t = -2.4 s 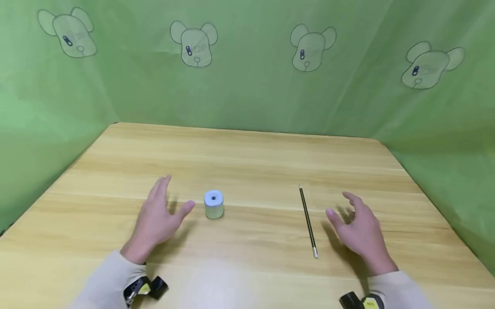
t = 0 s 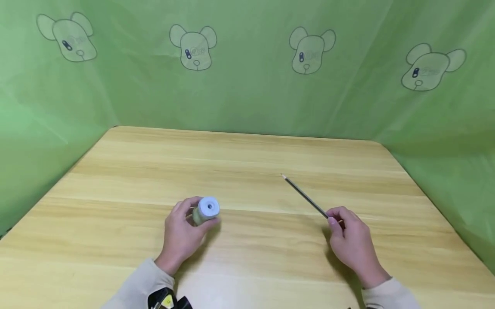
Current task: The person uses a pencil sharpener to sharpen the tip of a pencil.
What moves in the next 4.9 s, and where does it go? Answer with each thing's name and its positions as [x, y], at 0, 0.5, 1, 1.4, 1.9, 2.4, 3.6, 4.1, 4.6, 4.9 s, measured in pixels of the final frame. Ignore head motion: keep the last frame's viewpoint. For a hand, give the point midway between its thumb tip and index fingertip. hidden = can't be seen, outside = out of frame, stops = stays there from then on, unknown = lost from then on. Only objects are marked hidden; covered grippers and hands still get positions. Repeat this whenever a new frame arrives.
green and blue pencil sharpener: [206, 211] [209, 211] [218, 215] [224, 222] [227, 228] [228, 232] [232, 237] [234, 235] [234, 241] [233, 241]
dark striped pencil: [313, 204] [303, 208] [291, 222] [286, 226] [281, 231] [279, 234] [282, 239] [284, 235] [284, 242] [284, 242]
left hand: [223, 210] [226, 212] [236, 216] [241, 224] [246, 230] [248, 234] [251, 239] [253, 233] [256, 240] [257, 242]
right hand: [339, 216] [333, 217] [322, 224] [320, 228] [315, 233] [311, 238] [309, 240] [310, 237] [309, 244] [306, 249]

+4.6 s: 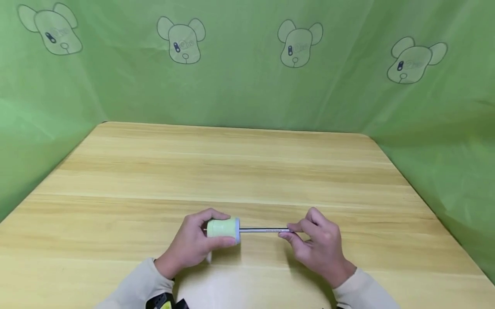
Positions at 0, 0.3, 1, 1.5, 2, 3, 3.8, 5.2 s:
green and blue pencil sharpener: [224, 230] [223, 230] [218, 220] [222, 223] [224, 227] [227, 225] [225, 228] [221, 224]
dark striped pencil: [273, 230] [273, 231] [267, 219] [271, 218] [273, 226] [274, 225] [273, 226] [267, 224]
left hand: [246, 229] [247, 231] [241, 220] [244, 220] [248, 227] [252, 225] [249, 221] [244, 215]
right hand: [297, 230] [294, 236] [288, 217] [289, 216] [287, 224] [282, 222] [281, 224] [277, 225]

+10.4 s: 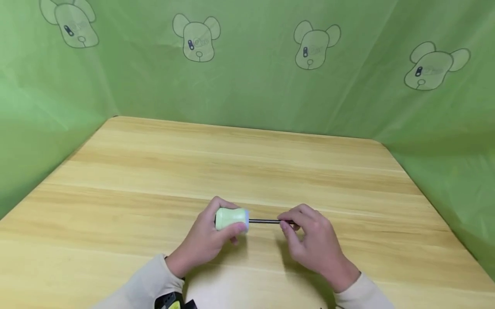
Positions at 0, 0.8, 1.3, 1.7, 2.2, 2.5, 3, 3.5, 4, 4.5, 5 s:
dark striped pencil: [282, 221] [278, 217] [280, 238] [281, 223] [278, 221] [278, 225] [282, 226] [279, 219] [281, 221] [282, 229] [278, 220]
right hand: [294, 221] [294, 216] [291, 240] [288, 223] [294, 221] [290, 226] [290, 228] [291, 218] [292, 220] [292, 229] [290, 221]

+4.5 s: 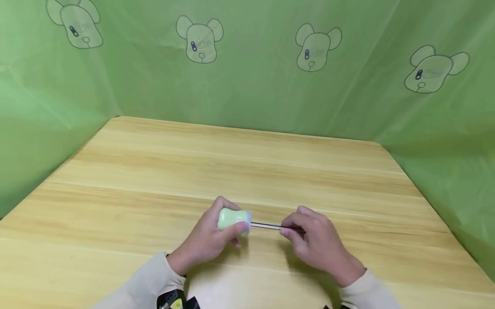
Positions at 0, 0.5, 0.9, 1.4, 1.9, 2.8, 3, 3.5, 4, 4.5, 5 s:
dark striped pencil: [282, 228] [279, 220] [279, 219] [281, 231] [278, 218] [282, 230] [283, 234] [278, 218] [280, 226] [285, 237] [281, 219]
left hand: [256, 218] [252, 210] [251, 210] [254, 218] [251, 210] [256, 219] [257, 220] [251, 207] [254, 212] [260, 219] [253, 208]
right hand: [292, 229] [290, 221] [293, 218] [286, 231] [288, 220] [289, 234] [289, 234] [281, 219] [284, 226] [285, 237] [279, 220]

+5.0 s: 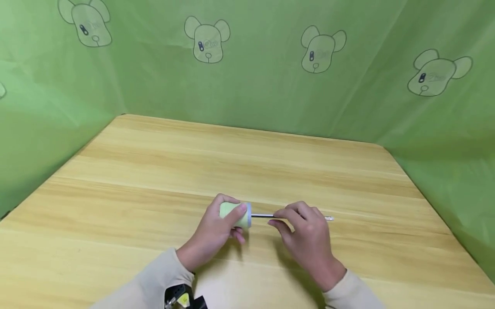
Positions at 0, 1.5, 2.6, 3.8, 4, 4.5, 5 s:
green and blue pencil sharpener: [236, 215] [234, 217] [234, 216] [233, 216] [240, 224] [232, 215] [235, 214]
dark striped pencil: [285, 216] [283, 224] [282, 220] [281, 224] [283, 239] [280, 219] [284, 219]
left hand: [257, 206] [256, 210] [256, 207] [255, 208] [260, 216] [253, 205] [256, 207]
right hand: [283, 218] [285, 224] [289, 221] [284, 224] [286, 236] [285, 218] [284, 220]

